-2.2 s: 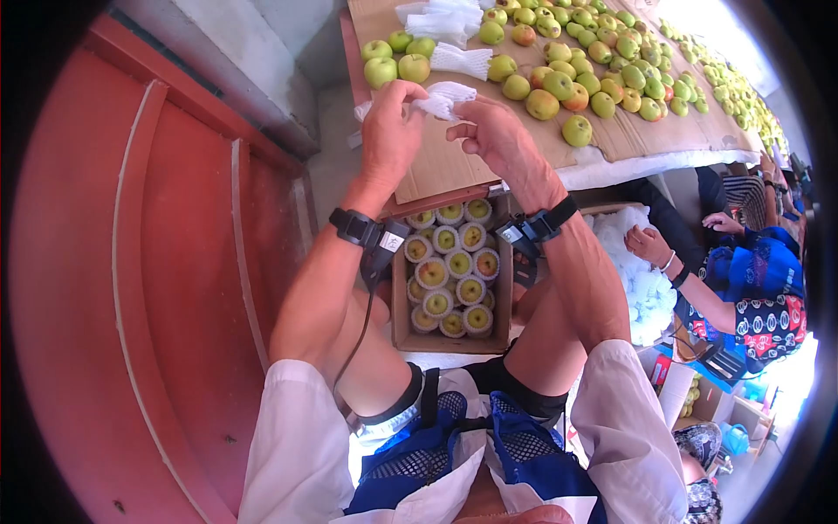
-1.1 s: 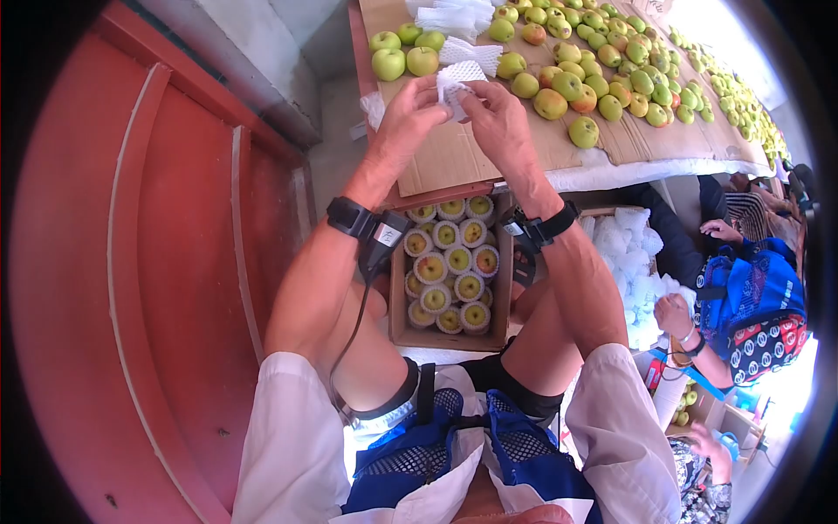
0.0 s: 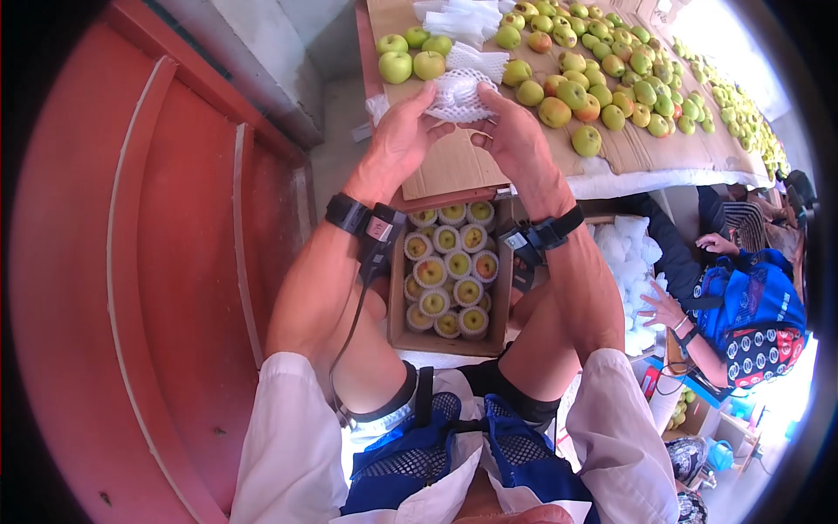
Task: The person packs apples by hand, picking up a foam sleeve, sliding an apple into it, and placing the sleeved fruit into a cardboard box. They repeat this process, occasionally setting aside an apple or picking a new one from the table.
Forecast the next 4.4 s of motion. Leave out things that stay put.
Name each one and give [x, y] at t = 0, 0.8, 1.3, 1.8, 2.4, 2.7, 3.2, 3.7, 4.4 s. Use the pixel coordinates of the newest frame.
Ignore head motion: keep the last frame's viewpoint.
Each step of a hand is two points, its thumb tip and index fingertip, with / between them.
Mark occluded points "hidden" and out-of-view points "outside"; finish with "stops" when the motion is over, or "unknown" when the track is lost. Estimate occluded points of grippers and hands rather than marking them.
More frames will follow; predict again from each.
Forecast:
white foam net sleeve: [461, 96] [465, 101] [465, 111] [458, 115] [469, 107] [430, 95] [417, 91] [443, 95] [457, 112]
left hand: [432, 84]/[445, 80] [434, 91]/[444, 88] [439, 98]/[453, 92] [444, 102]/[455, 99] [453, 107]/[449, 98] [423, 91]/[432, 75] [414, 85]/[424, 65] [426, 95]/[429, 81] [442, 111]/[447, 83]
right hand: [485, 88]/[467, 95] [492, 85]/[479, 87] [481, 99]/[465, 102] [478, 101]/[467, 106] [489, 92]/[481, 98] [489, 81]/[478, 84] [436, 117]/[445, 99] [456, 104]/[456, 94] [479, 95]/[460, 92]

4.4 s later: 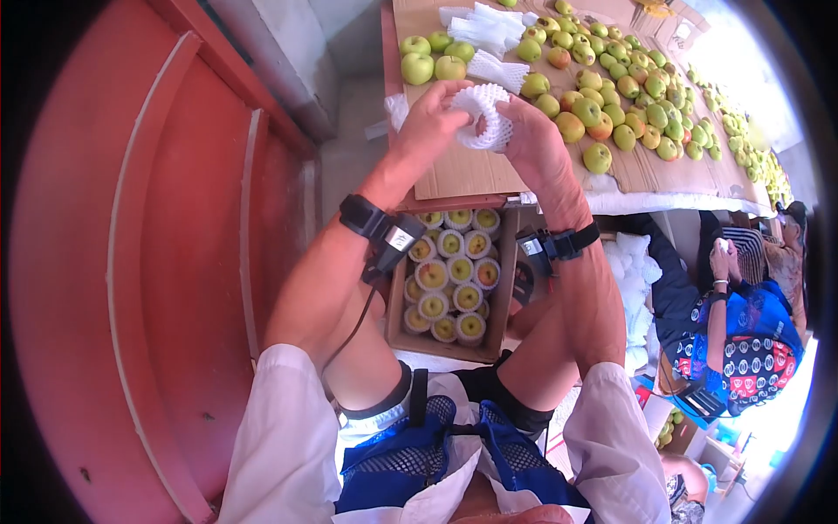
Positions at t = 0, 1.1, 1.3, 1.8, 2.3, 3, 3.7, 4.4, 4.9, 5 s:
white foam net sleeve: [482, 117] [486, 118] [478, 112] [473, 106] [472, 105] [469, 103] [463, 98] [451, 97] [416, 85] [416, 84]
yellow-red apple with a brown blemish: [568, 127] [568, 127] [568, 127] [568, 127] [568, 127] [563, 130] [539, 137] [494, 147] [477, 146] [476, 146]
left hand: [467, 113]/[473, 88] [469, 97]/[485, 92] [460, 89]/[474, 81] [450, 84]/[464, 76] [450, 82]/[466, 75] [447, 80]/[463, 71] [441, 79]/[455, 71] [431, 81]/[442, 72] [391, 68]/[413, 55] [389, 69]/[411, 55]
right hand: [506, 102]/[486, 97] [519, 117]/[502, 118] [563, 111]/[554, 108] [606, 118]/[614, 114] [575, 127]/[579, 117] [565, 136]/[576, 124] [526, 148]/[545, 121] [481, 148]/[514, 142] [479, 167]/[480, 127] [478, 168]/[479, 127]

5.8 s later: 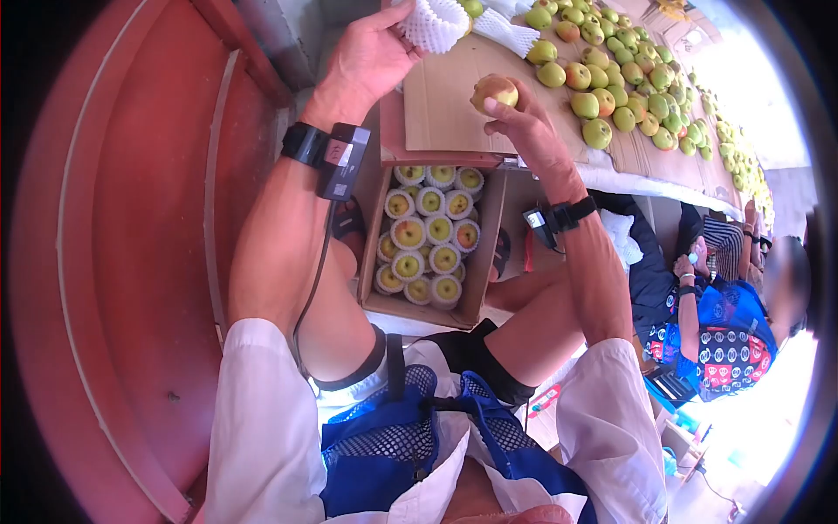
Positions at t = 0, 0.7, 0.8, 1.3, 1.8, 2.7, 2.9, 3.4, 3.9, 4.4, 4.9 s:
white foam net sleeve: [433, 22] [442, 38] [447, 40] [539, 58] [566, 64] [565, 57] [561, 55] [551, 53] [538, 50] [537, 53] [557, 57]
yellow-red apple with a brown blemish: [495, 96] [477, 101] [477, 101] [477, 101] [477, 97] [340, 44] [322, 46] [285, 62] [257, 59] [225, 60] [250, 220]
left hand: outside [425, 13]/[445, 7] [435, 22]/[448, 17] [508, 54]/[509, 46] [488, 110]/[486, 83] [324, 10]/[355, 27] [305, 12]/[333, 29] [267, 30]/[293, 45] [224, 38]/[262, 44] [199, 52]/[229, 39] [231, 228]/[248, 212]
right hand: [483, 105]/[485, 86] [499, 97]/[508, 75] [513, 76]/[516, 64] [544, 57]/[542, 53] [574, 61]/[569, 53] [576, 55]/[574, 57] [574, 53]/[571, 54] [563, 51]/[561, 52] [550, 46]/[546, 48] [550, 49]/[546, 50] [559, 79]/[564, 54]

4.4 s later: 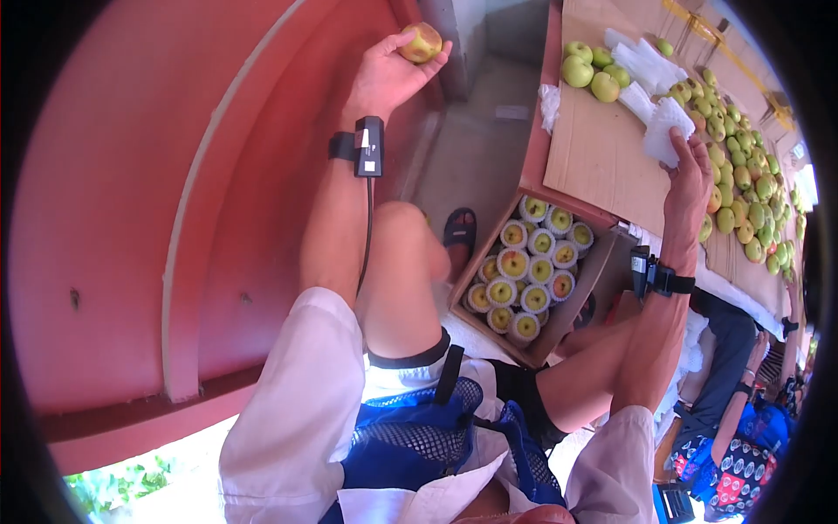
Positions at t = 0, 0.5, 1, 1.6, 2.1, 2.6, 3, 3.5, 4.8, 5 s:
white foam net sleeve: [668, 131] [682, 142] [681, 148] [680, 158] [651, 151] [658, 163] [631, 125] [662, 146] [702, 200] [703, 171]
yellow-red apple with a brown blemish: [420, 43] [385, 188] [397, 268] [431, 208] hidden hidden hidden hidden hidden hidden
yellow-green apple: [701, 224] [701, 224] [701, 224] [701, 224] [701, 224] [701, 224] [701, 224] [701, 224] [689, 181] [686, 171]
left hand: [404, 26]/[427, 28] [367, 185]/[385, 181] [393, 268]/[399, 261] [432, 207]/[424, 203] [437, 205]/[433, 200] [442, 205]/[432, 199] [438, 189]/[428, 192] [537, 62]/[532, 76] [643, 190]/[636, 187] [669, 181]/[666, 160]
right hand: [678, 130]/[675, 131] [680, 162]/[688, 140] [684, 167]/[687, 141] [682, 159]/[689, 147] [657, 143]/[663, 134] [655, 142]/[659, 134] [635, 139]/[636, 128] [675, 148]/[669, 141] [703, 198]/[708, 199] [709, 178]/[701, 169]

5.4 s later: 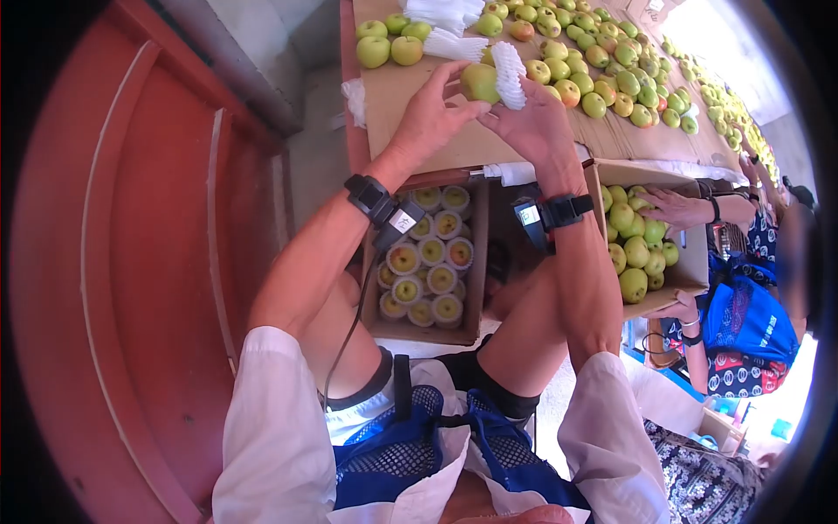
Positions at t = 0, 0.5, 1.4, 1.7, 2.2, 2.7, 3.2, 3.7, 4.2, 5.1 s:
white foam net sleeve: [508, 75] [519, 80] [489, 85] [462, 79] [458, 84] [443, 92] [436, 89] [425, 94] [424, 117] [435, 110]
yellow-green apple: [481, 84] [442, 92] [430, 120] [427, 125] [427, 125] [427, 125] [427, 125] [427, 125] [424, 119] [434, 107]
left hand: [487, 107]/[471, 68] [451, 108]/[433, 66] [432, 107]/[412, 85] [444, 88]/[434, 76] [445, 88]/[450, 83] [416, 81]/[435, 72] [400, 74]/[424, 67] [393, 71]/[409, 72] [401, 102]/[407, 107] [405, 89]/[411, 95]
right hand: [522, 78]/[501, 66] [529, 81]/[518, 73] [498, 83]/[489, 76] [474, 100]/[474, 73] [478, 93]/[474, 75] [480, 79]/[455, 71] [466, 73]/[446, 68] [448, 81]/[442, 84] [443, 98]/[443, 103] [459, 81]/[457, 84]

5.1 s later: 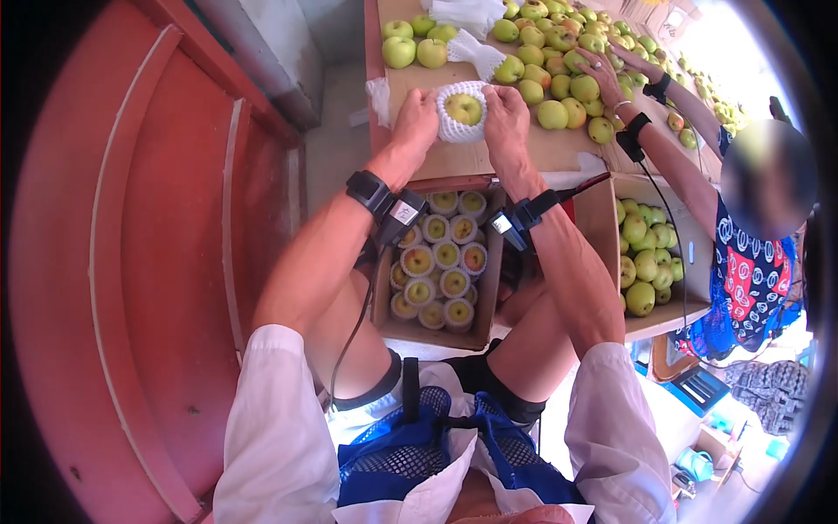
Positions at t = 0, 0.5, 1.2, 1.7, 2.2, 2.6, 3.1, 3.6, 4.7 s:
white foam net sleeve: [462, 113] [467, 109] [480, 96] [490, 103] [493, 100] [496, 101] [483, 101] [466, 136] [454, 131]
yellow-green apple: [462, 110] [468, 105] [481, 94] [491, 100] [495, 98] [499, 99] [485, 100] [469, 137] [458, 129]
left hand: [435, 90]/[439, 97] [439, 87]/[445, 95] [468, 80]/[477, 85] [484, 90]/[495, 90] [490, 91]/[498, 91] [482, 85]/[492, 87] [471, 89]/[478, 87] [455, 115]/[467, 104] [442, 104]/[458, 101]
right hand: [487, 86]/[484, 89] [492, 82]/[489, 85] [507, 73]/[501, 74] [535, 82]/[518, 82] [551, 83]/[531, 88] [553, 80]/[536, 83] [519, 82]/[512, 86] [485, 87]/[482, 78] [458, 156]/[467, 81]

